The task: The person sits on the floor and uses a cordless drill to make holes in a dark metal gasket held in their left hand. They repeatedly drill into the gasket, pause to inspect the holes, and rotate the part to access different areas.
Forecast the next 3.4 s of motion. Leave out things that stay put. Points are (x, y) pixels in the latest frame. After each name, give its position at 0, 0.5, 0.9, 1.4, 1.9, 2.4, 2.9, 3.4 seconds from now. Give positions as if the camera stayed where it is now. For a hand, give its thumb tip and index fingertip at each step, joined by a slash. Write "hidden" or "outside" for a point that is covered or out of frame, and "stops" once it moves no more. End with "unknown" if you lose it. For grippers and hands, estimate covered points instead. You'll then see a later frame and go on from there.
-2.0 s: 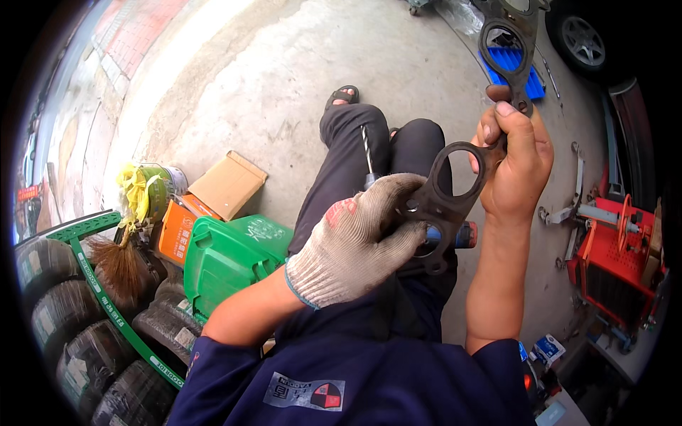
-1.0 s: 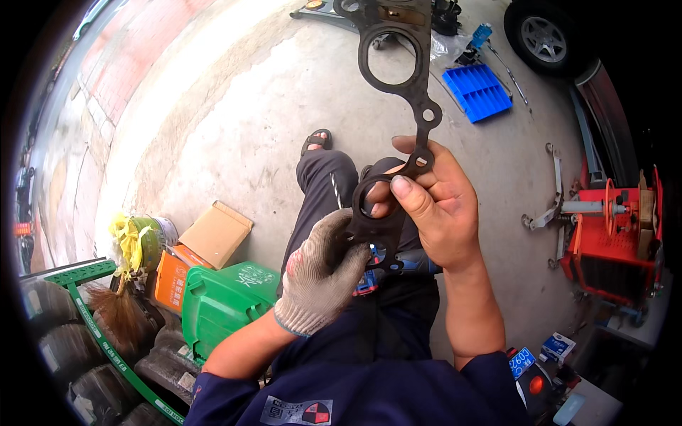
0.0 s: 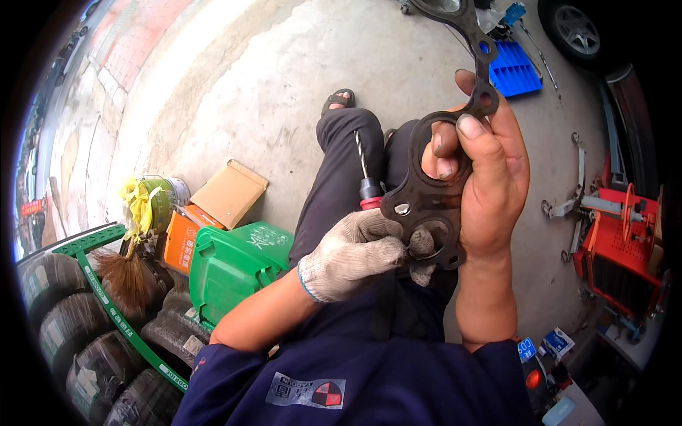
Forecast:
dark metal gasket: (483, 75) (450, 69) (462, 75) (468, 82) (499, 81) (477, 75) (477, 70) (487, 75)
left hand: (398, 247)/(425, 229) (384, 241)/(408, 245) (393, 250)/(420, 244) (395, 260)/(420, 251) (413, 241)/(406, 216) (383, 226)/(388, 208) (382, 217)/(380, 197) (393, 218)/(394, 199)
right hand: (471, 118)/(453, 81) (446, 109)/(426, 80) (458, 120)/(437, 82) (465, 127)/(442, 86) (483, 126)/(470, 82) (477, 186)/(461, 89) (445, 158)/(454, 103) (451, 148)/(456, 122)

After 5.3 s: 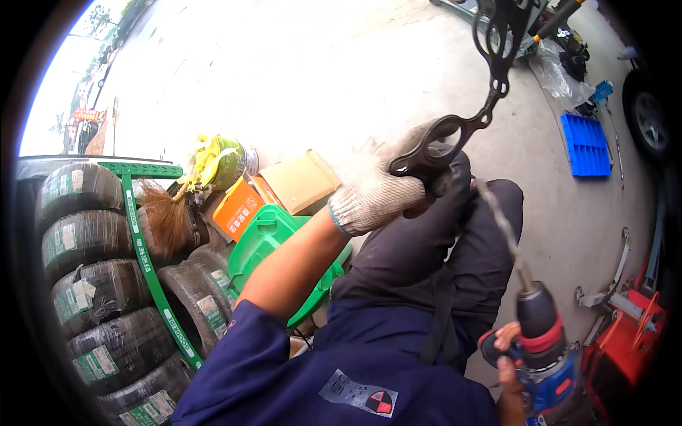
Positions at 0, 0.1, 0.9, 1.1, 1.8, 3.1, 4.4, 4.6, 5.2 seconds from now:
dark metal gasket: (492, 100) (500, 100) (605, 267) (630, 238) (615, 184) (524, 133) (567, 149) (525, 93) (549, 100)
blue and red cordless drill: (548, 373) (530, 369) (476, 389) (487, 389) (509, 364) (538, 316) (551, 334) (561, 332) (510, 288)
left hand: (426, 197)/(450, 132) (423, 193)/(443, 130) (491, 251)/(549, 148) (510, 262)/(567, 153) (488, 254)/(525, 122) (477, 247)/(500, 183) (476, 257)/(496, 144) (471, 219)/(479, 118) (473, 211)/(492, 119)
right hand: (500, 352)/(505, 336) (489, 352)/(493, 337) (445, 358)/(455, 341) (447, 358)/(457, 346) (457, 353)/(464, 336) (483, 339)/(489, 313) (498, 368)/(497, 342) (518, 357)/(520, 327) (483, 292)/(503, 235)

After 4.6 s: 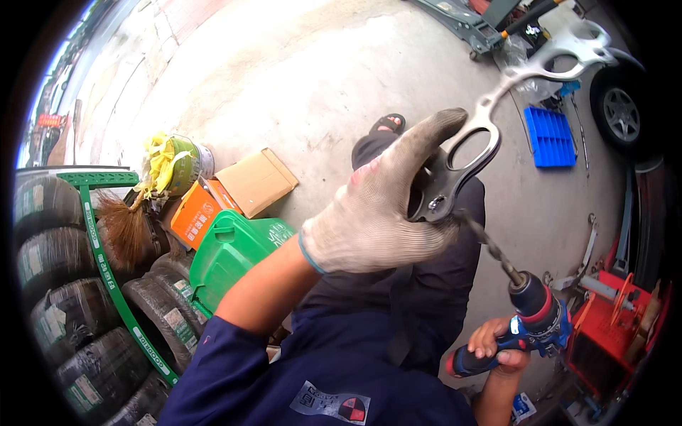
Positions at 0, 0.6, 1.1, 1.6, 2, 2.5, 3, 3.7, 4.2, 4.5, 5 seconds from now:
dark metal gasket: (499, 91) (526, 100) (560, 149) (557, 121) (555, 116) (552, 181) (574, 199) (582, 218) (571, 199) (573, 197) (560, 182)
blue and red cordless drill: (539, 328) (484, 294) stops
left hand: (438, 226)/(445, 118) (440, 218)/(461, 120) (441, 243)/(469, 171) (456, 247)/(467, 155) (462, 250)/(481, 151) (480, 292)/(500, 217) (469, 272)/(476, 226) (478, 252)/(484, 244) (461, 236)/(471, 216) (473, 243)/(479, 219) (479, 232)/(482, 211)
right hand: (497, 353)/(496, 324) (453, 295)/(470, 235) (520, 204)/(518, 189) (480, 285)/(504, 195) (486, 278)/(505, 195) (570, 172)/(539, 153) (586, 185)/(561, 171) (591, 200)/(572, 181) (586, 216)/(558, 157) (584, 219)/(562, 157) (571, 196)/(547, 145)

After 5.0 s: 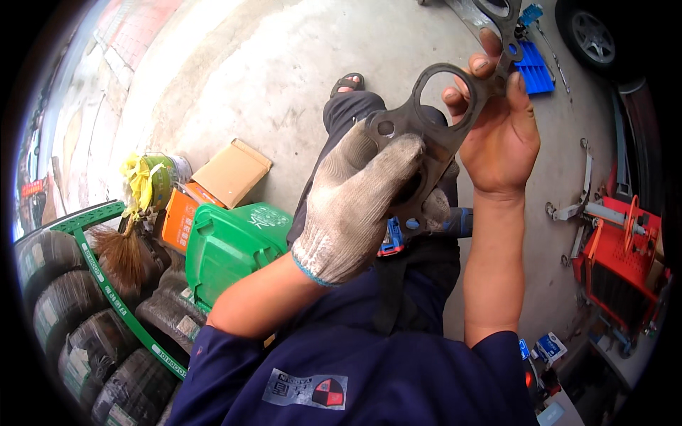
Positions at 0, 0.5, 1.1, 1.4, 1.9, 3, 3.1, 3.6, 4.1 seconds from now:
dark metal gasket: (504, 66) (486, 77) (476, 111) (486, 120) (451, 193) (457, 150) (451, 149) (479, 136) (367, 75)
left hand: (410, 139)/(420, 122) (384, 159)/(397, 138) (386, 209)/(392, 183) (397, 228)/(395, 175) unknown
right hand: (529, 84)/(481, 37) (474, 116)/(457, 46) (481, 106)/(450, 104) (488, 120)/(457, 117) (454, 198)/(430, 196) (469, 171)/(453, 168) (477, 166)/(468, 167) (482, 147)/(481, 140) (471, 169)/(450, 141)

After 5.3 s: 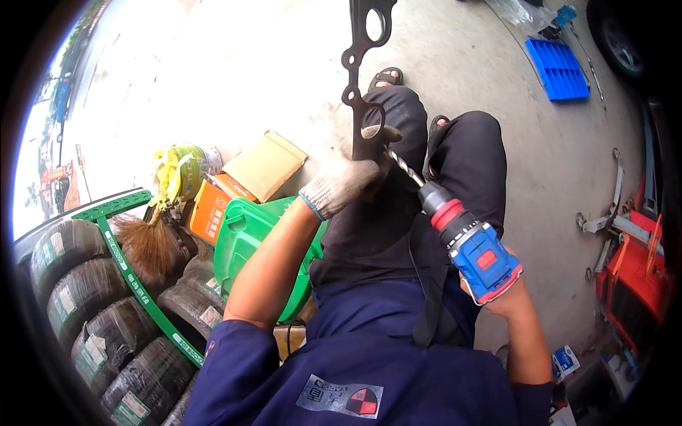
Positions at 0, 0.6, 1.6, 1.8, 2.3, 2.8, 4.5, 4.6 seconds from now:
dark metal gasket: (353, 77) (342, 106) (436, 112) (419, 114) (438, 128) (433, 132) (376, 98) (384, 103)
blue and red cordless drill: (477, 256) (456, 266) (455, 269) (459, 278) (454, 269) (451, 277) (462, 278) (463, 277)
left hand: (377, 175)/(394, 138) (382, 197)/(403, 164) (398, 196)/(423, 178) (397, 196)/(421, 180) (405, 197)/(427, 175) (406, 193)/(427, 174) (403, 177)/(419, 157) (407, 184)/(423, 163)
right hand: (459, 282)/(466, 248) (448, 281)/(460, 251) (456, 275)/(467, 248) (456, 283)/(469, 256) (454, 280)/(465, 253) (449, 294)/(467, 260) (458, 286)/(476, 257) (459, 283)/(476, 256)

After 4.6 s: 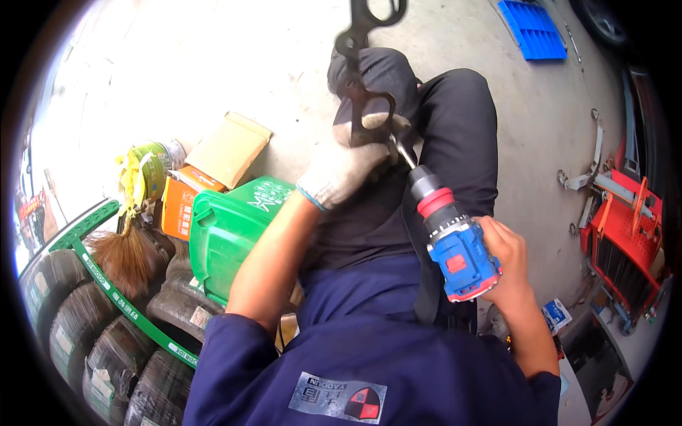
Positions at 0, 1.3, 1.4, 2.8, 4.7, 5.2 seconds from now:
dark metal gasket: (352, 64) (400, 74) (397, 73) (409, 84) (565, 106) (552, 98)
blue and red cordless drill: (459, 253) (471, 252) (471, 252) (464, 262) (447, 183) (447, 183)
left hand: (386, 153)/(402, 128) (402, 160)/(423, 145) (402, 159)/(422, 143) (400, 156)/(419, 136) (458, 287)/(497, 247) (458, 289)/(479, 243)
right hand: (454, 257)/(471, 227) (475, 253)/(487, 225) (475, 252)/(487, 225) (463, 271)/(482, 240) (624, 58)/(568, 106) (593, 34)/(568, 88)

